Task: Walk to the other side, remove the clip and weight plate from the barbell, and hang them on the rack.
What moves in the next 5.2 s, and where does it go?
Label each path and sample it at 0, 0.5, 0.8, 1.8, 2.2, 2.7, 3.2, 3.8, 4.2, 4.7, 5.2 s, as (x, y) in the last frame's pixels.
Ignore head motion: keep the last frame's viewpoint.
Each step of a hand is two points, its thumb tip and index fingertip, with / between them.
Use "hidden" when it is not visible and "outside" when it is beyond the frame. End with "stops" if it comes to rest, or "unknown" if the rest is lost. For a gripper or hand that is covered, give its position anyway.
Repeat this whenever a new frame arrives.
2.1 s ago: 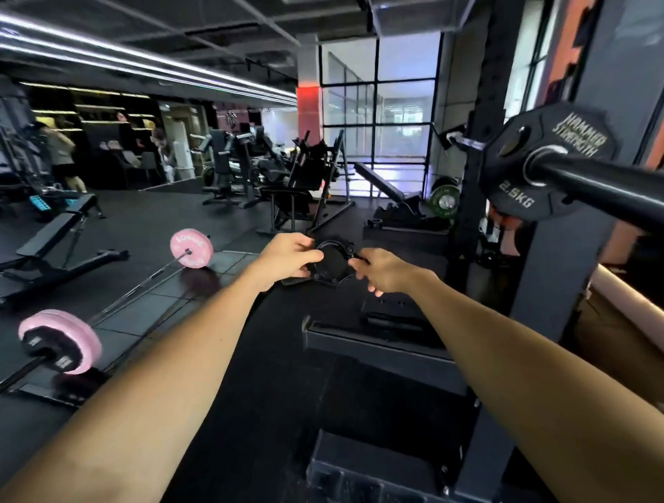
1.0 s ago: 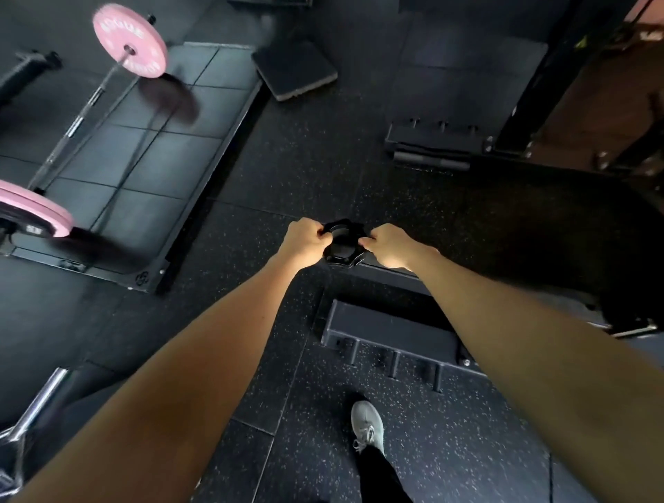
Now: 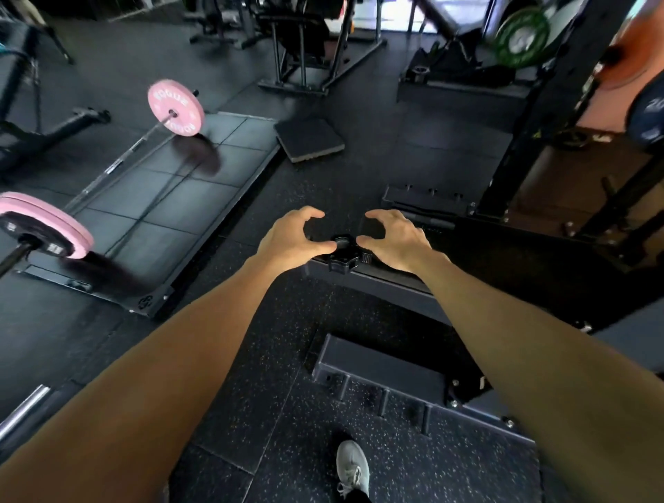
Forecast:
left hand: (337, 246)/(323, 215) (423, 414)/(387, 284) unknown
right hand: (358, 235)/(367, 211) (476, 405)/(518, 278) unknown

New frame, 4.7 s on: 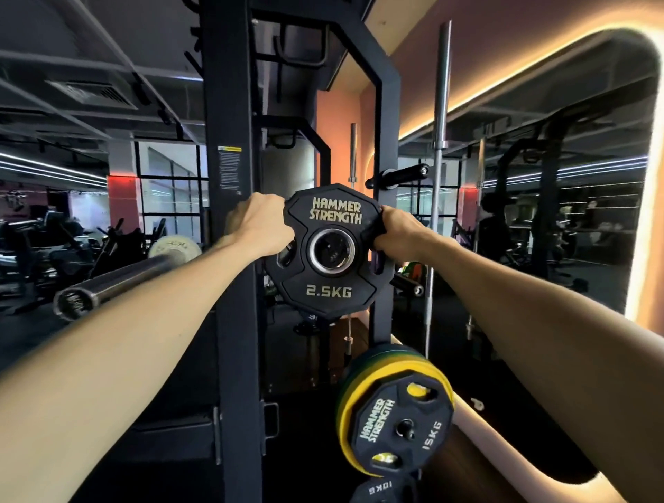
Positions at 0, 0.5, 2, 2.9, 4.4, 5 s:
black 2.5 kg Hammer Strength plate: (332, 251) (396, 243) (414, 173) (393, 179) hidden hidden
left hand: (275, 228)/(279, 223) (355, 227)/(356, 224) (390, 161)/(392, 157) (375, 172)/(367, 171) (127, 236)/(60, 206) outside
right hand: (377, 244)/(372, 233) (428, 237)/(426, 233) (432, 170)/(430, 166) (407, 177)/(409, 174) (213, 241)/(200, 214) outside/(3, 213)

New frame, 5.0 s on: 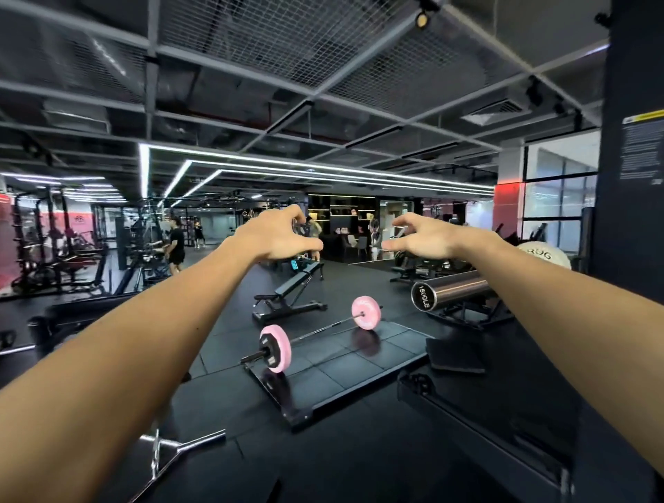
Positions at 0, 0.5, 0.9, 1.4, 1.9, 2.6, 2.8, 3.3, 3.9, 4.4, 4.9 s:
small white Rogue plate: (541, 262) (541, 262) (541, 262) (541, 262) (531, 269) (465, 283) (445, 291) (411, 288) (600, 269) outside outside
left hand: (326, 241)/(309, 222) (417, 240)/(405, 226) (455, 257)/(451, 246) (499, 256)/(499, 246) (514, 258)/(515, 254) (456, 270)/(457, 266) (436, 275)/(439, 269) (407, 269)/(410, 268) (571, 243)/(570, 242) outside outside
right hand: (383, 240)/(393, 222) (465, 249)/(479, 240) (531, 269)/(556, 267) (553, 264)/(578, 257) (554, 265)/(557, 271) (493, 279)/(498, 287) (472, 286)/(484, 293) (445, 285)/(456, 290) outside outside outside

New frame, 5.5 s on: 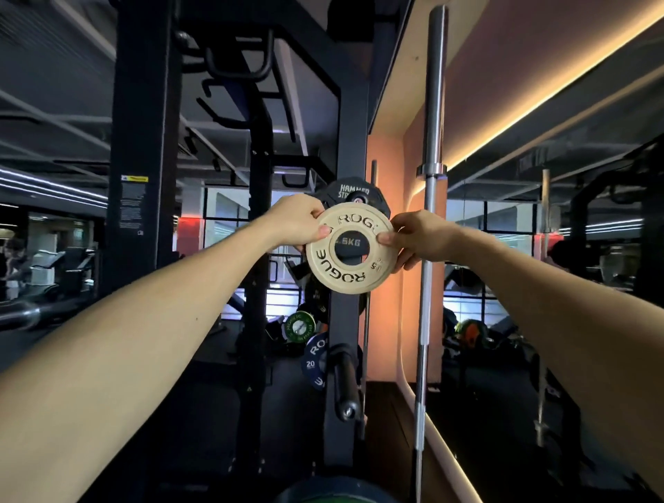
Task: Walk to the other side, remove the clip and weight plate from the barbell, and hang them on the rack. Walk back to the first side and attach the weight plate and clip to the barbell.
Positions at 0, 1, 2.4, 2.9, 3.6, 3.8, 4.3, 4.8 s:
small white Rogue plate: (352, 247) (351, 216) (357, 229) hidden hidden hidden hidden hidden
left hand: (327, 229)/(322, 229) (337, 203)/(324, 196) (241, 412)/(224, 389) outside unknown
right hand: (377, 236)/(383, 242) (371, 211)/(381, 213) (283, 394)/(294, 378) outside unknown

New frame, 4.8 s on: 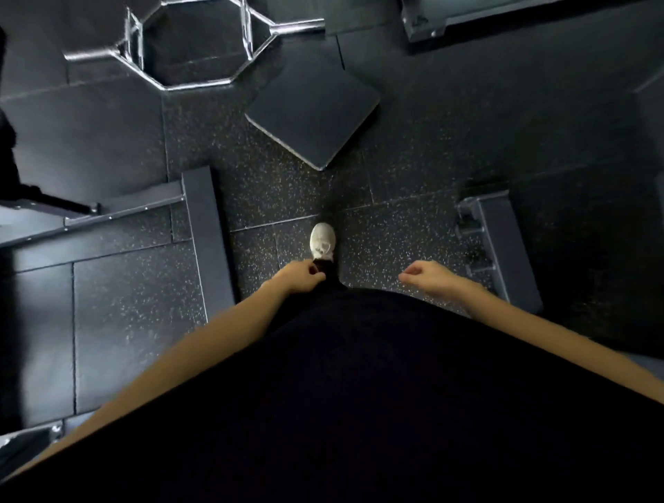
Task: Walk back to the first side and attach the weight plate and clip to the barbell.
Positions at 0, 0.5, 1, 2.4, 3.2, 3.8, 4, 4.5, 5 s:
left hand: (324, 277)/(316, 278) (345, 105)/(337, 114) outside/(412, 13) outside outside outside outside outside outside
right hand: (398, 277)/(402, 278) (434, 129)/(436, 139) (493, 33)/(492, 46) outside outside outside outside outside outside

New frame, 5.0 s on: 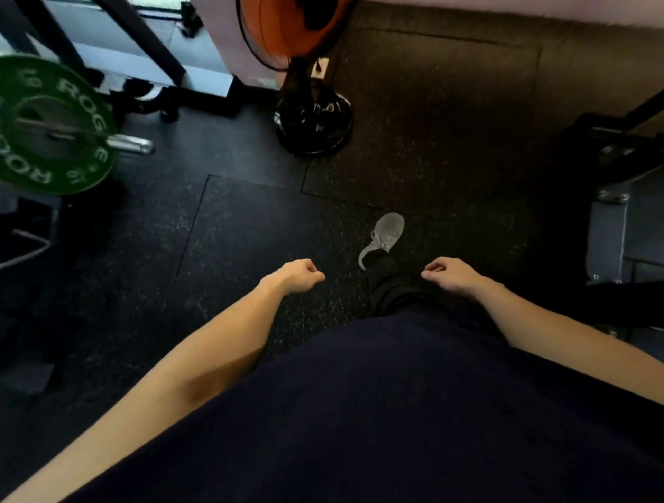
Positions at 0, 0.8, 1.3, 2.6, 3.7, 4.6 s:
left hand: (323, 273)/(316, 274) (379, 21)/(371, 30) outside outside unknown
right hand: (420, 271)/(423, 270) (450, 51)/(455, 61) outside/(492, 3) outside unknown

